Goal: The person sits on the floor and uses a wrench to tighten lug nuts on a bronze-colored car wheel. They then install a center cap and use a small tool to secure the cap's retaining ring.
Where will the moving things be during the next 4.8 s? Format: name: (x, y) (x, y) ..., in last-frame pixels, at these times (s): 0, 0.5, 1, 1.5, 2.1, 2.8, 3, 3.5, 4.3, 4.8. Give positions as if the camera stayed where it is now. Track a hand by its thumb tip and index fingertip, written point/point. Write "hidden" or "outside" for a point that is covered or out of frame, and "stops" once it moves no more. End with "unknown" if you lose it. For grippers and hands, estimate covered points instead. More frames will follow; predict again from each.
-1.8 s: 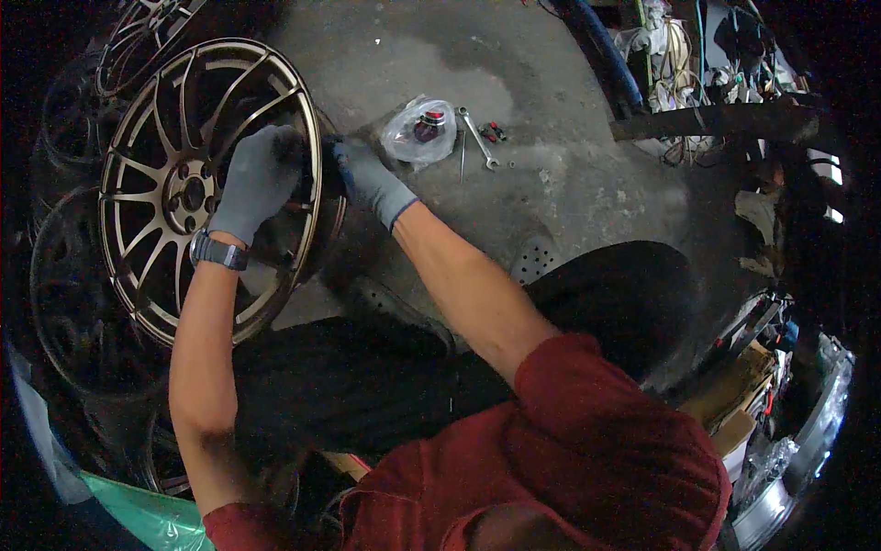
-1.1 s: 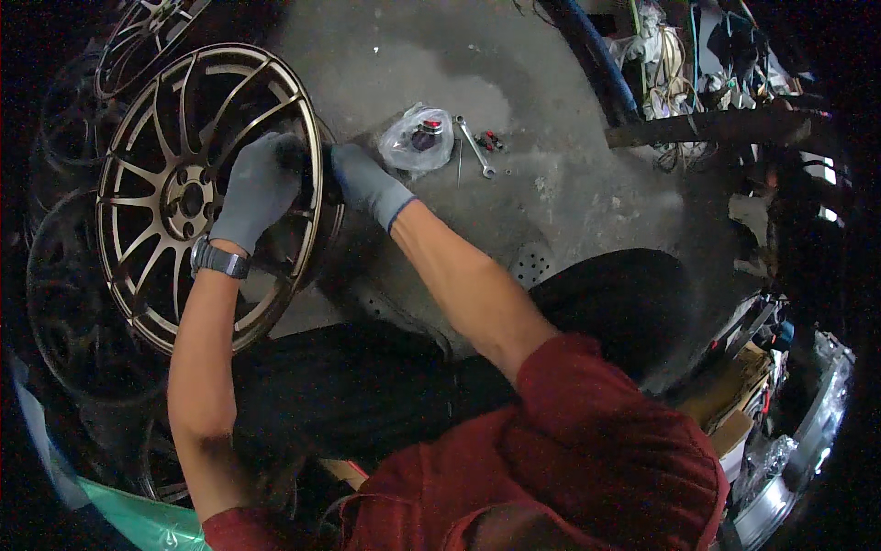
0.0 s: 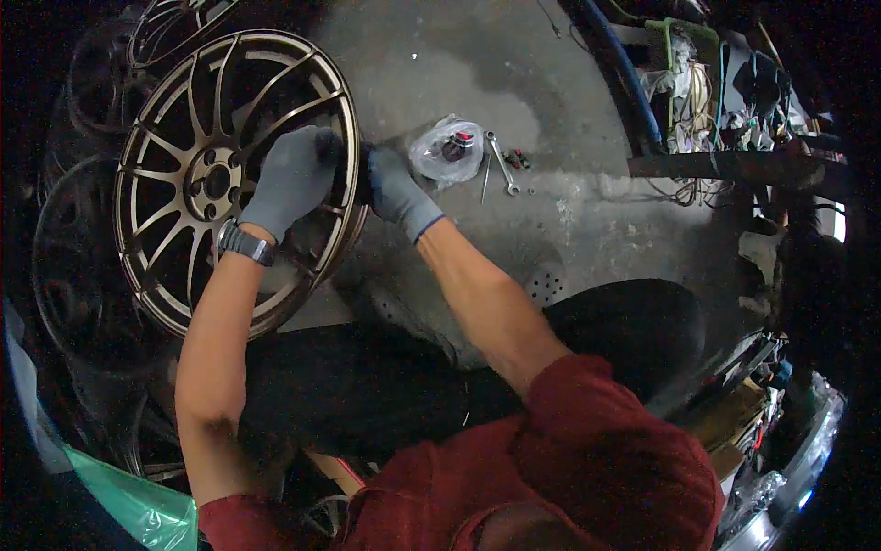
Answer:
silver combination wrench: (502, 163) (495, 147) (486, 132) (478, 117) (379, 188) (398, 156) (398, 167) (376, 207) (401, 183) (384, 198)
left hand: (329, 148)/(334, 146) (324, 152)/(328, 148) (327, 149)/(329, 143) (322, 168)/(329, 139) (328, 158)/(333, 141) (323, 166)/(331, 141) (323, 162)/(329, 142) (331, 149)/(335, 138) stops
right hand: (352, 146)/(339, 151) (467, 126)/(477, 129) (480, 140)/(497, 144) (485, 94)/(491, 96) (365, 169)/(356, 158) (361, 159)/(359, 165) (366, 162)/(366, 165) (365, 170)/(356, 157) (372, 160)/(368, 158) (367, 164)/(360, 151)

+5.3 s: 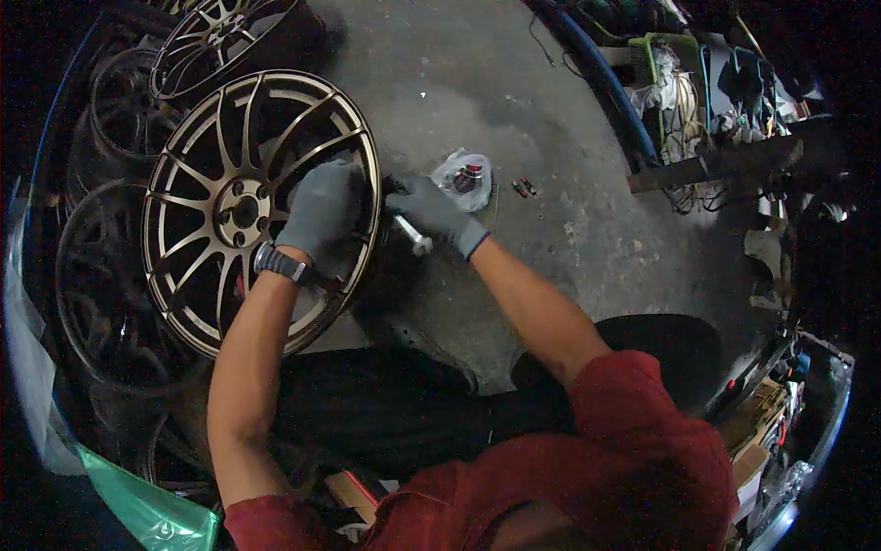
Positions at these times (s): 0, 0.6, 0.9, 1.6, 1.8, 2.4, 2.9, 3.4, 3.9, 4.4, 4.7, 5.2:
silver combination wrench: (406, 226) (428, 199) (422, 183) (375, 243) (400, 221) (426, 165) (387, 235) (414, 202) (417, 157) (386, 230) (389, 234) (409, 209)
right hand: (386, 203)/(382, 196) (394, 188)/(392, 189) (398, 180)/(402, 181) (370, 209)/(375, 196) (374, 206)/(371, 191) (417, 160)/(416, 155) (377, 210)/(374, 199) (391, 201)/(387, 198) (412, 157)/(407, 150) (380, 202)/(372, 185) (379, 208)/(374, 196) (391, 201)/(385, 198)

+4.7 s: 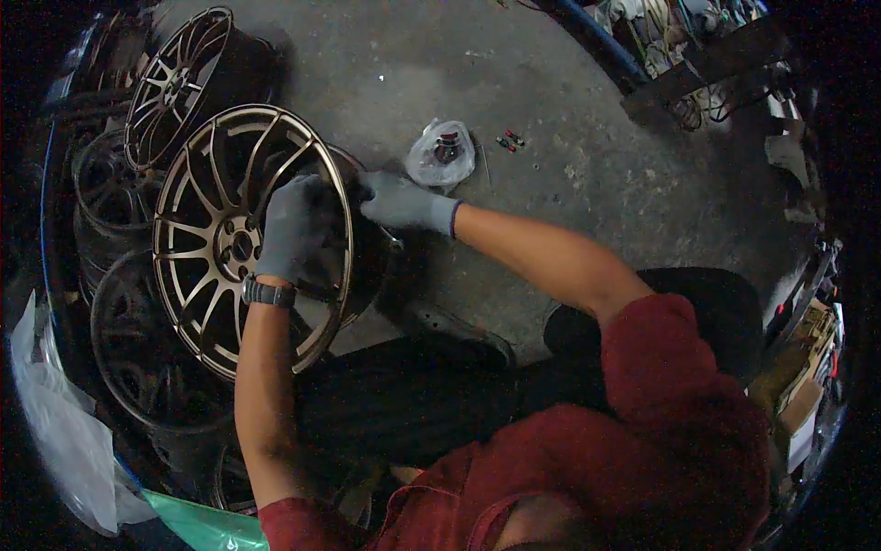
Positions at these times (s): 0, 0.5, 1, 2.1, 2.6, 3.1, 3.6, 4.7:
silver combination wrench: (381, 227) (390, 199) (380, 150) (387, 227) (371, 141) (383, 123) (387, 217) (382, 160)
right hand: (362, 207)/(358, 195) (369, 198)/(366, 195) (366, 146)/(362, 143) (364, 202)/(353, 188) (366, 153)/(351, 150) (379, 144)/(373, 136) (366, 199)/(358, 182) (368, 175)/(355, 165)

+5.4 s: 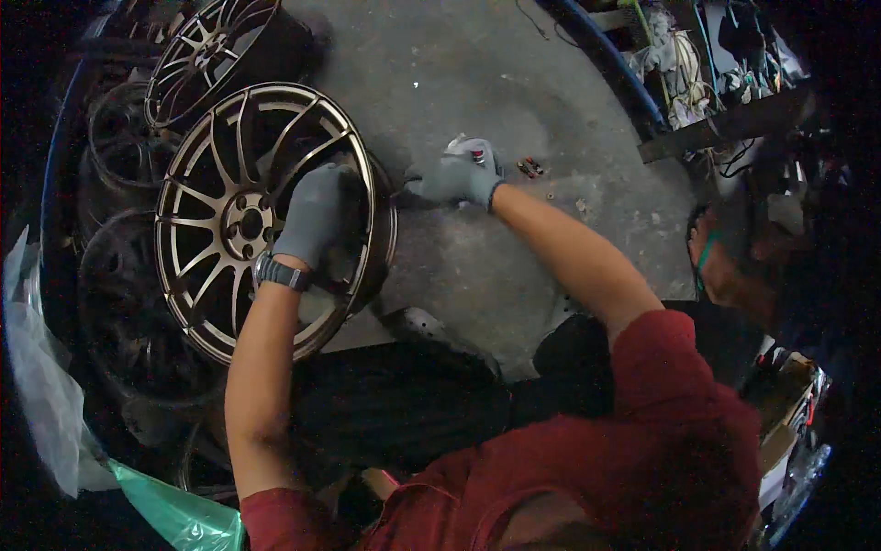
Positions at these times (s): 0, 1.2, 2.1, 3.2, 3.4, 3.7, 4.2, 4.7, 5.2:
silver combination wrench: (420, 190) (385, 232) (406, 152) (410, 207) (407, 164) (401, 145) (416, 216) (411, 218) (402, 144)
right hand: (412, 185)/(414, 179) (372, 203)/(370, 195) (413, 151)/(403, 149) (385, 196)/(379, 180) (392, 170)/(386, 164) (398, 157)/(395, 152) (398, 201)/(391, 191) (390, 202)/(384, 203) (402, 158)/(396, 156)

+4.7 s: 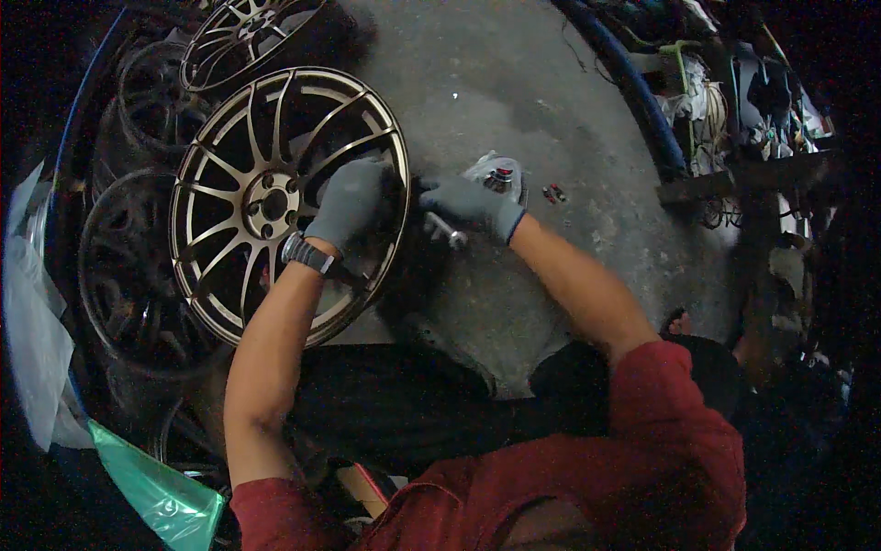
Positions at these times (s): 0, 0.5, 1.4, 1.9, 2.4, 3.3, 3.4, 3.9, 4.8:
silver combination wrench: (439, 223) (441, 149) (429, 235) (446, 177) (459, 201) (456, 204) (454, 180) (455, 205) (448, 223)
right hand: (421, 204)/(414, 204) (439, 163)/(433, 160) (417, 204)/(409, 198) (426, 181)/(419, 176) (443, 193)/(443, 182) (420, 192)/(411, 184) (424, 183)/(416, 176) (432, 193)/(428, 185) (422, 202)/(415, 202)

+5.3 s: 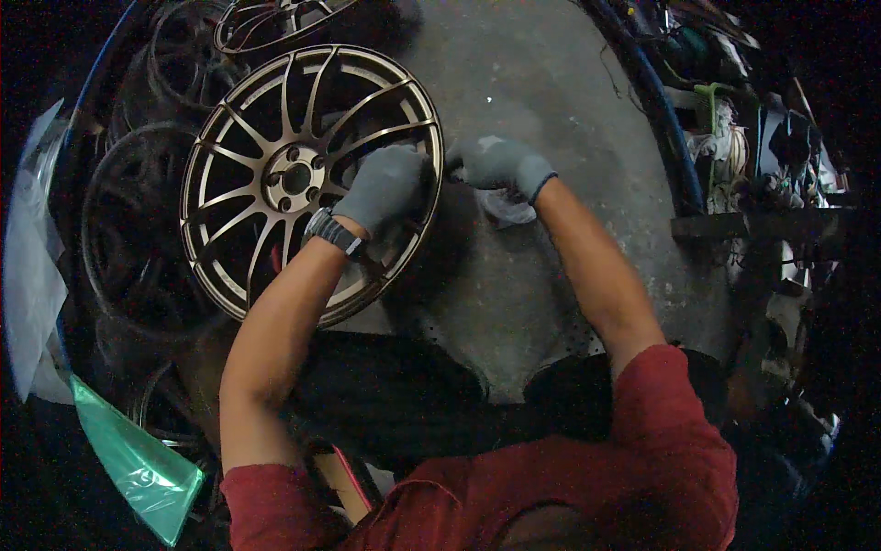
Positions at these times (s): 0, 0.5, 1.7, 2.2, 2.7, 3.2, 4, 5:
silver combination wrench: (479, 174) (459, 227) (437, 236) (440, 238) (469, 180) (482, 204) (459, 225) (460, 226)
right hand: (457, 176)/(443, 168) (443, 200)/(442, 194) (434, 207)/(437, 200) (432, 204)/(423, 191) (454, 178)/(448, 166) (457, 180)/(453, 171) (437, 194)/(436, 201) (442, 202)/(436, 195)

